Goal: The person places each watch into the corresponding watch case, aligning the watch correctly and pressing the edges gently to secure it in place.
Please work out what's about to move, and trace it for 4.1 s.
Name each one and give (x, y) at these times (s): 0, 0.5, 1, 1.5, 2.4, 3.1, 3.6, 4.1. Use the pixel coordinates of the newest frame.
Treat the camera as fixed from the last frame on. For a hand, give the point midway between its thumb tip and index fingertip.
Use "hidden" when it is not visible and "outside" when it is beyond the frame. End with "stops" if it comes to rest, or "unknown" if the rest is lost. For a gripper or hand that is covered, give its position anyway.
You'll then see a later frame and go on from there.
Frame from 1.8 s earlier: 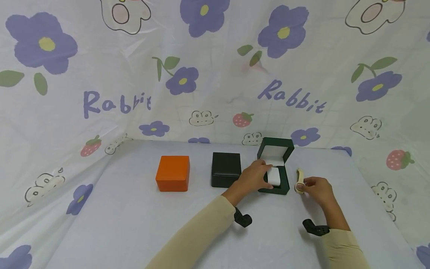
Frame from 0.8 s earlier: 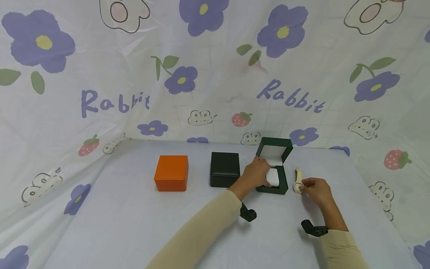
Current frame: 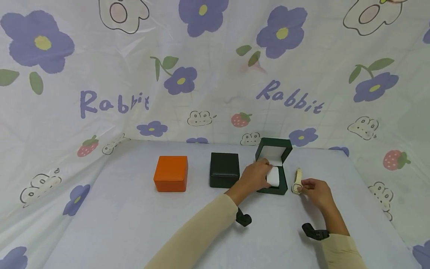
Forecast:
cream wristwatch: (297, 185) (300, 181) (302, 172) (298, 169) (277, 170) (261, 171) (254, 170) (252, 169)
white watch cushion: (273, 176) (274, 175) (276, 174) (274, 171) (254, 171) (249, 176) (246, 174) (244, 173)
left hand: (270, 172) (272, 170) (274, 170) (271, 167) (253, 166) (247, 170) (245, 170) (243, 169)
right hand: (296, 182) (297, 177) (298, 170) (295, 166) (276, 163) (262, 160) (257, 162) (255, 166)

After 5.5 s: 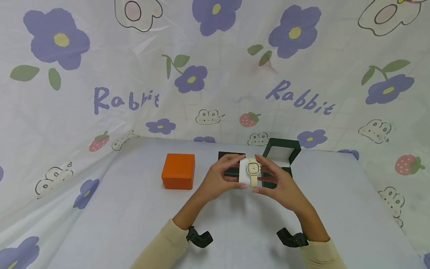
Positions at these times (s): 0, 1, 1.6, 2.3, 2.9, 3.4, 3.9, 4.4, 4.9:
right hand: (254, 169) (252, 170) (251, 171) (251, 170) (252, 171) (252, 172) (254, 169) (257, 170) (263, 170)

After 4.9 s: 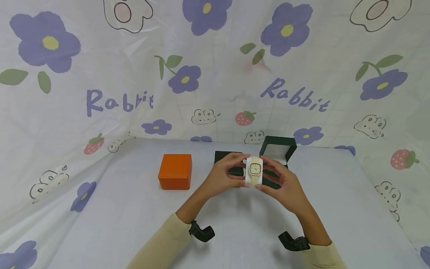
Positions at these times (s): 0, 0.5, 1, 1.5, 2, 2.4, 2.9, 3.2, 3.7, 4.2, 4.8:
cream wristwatch: (255, 170) (268, 168) (277, 168) (277, 168) (279, 169) (279, 171) (278, 171) (276, 173) stops
white watch cushion: (253, 171) (266, 170) (275, 169) (275, 170) (277, 171) (277, 172) (276, 173) (276, 173) stops
left hand: (250, 166) (261, 164) (269, 163) (270, 164) (271, 166) (272, 167) (271, 167) (270, 168) (270, 168) (267, 168) (264, 170)
right hand: (258, 169) (269, 166) (277, 165) (278, 166) (278, 167) (278, 169) (277, 169) (277, 170) (278, 170) (291, 157) (290, 135)

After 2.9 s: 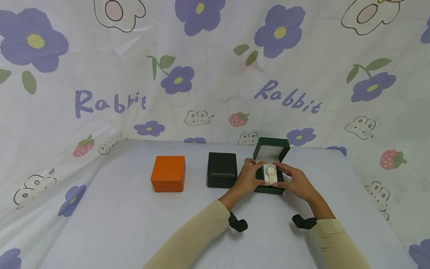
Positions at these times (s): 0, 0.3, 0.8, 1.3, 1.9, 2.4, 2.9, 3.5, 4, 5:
left hand: (265, 168) (264, 169) (264, 168) (261, 169) (258, 171) stops
right hand: (271, 170) (270, 171) (271, 171) (285, 158) (284, 136) (278, 138) (275, 145) (275, 150) (275, 157) (274, 168)

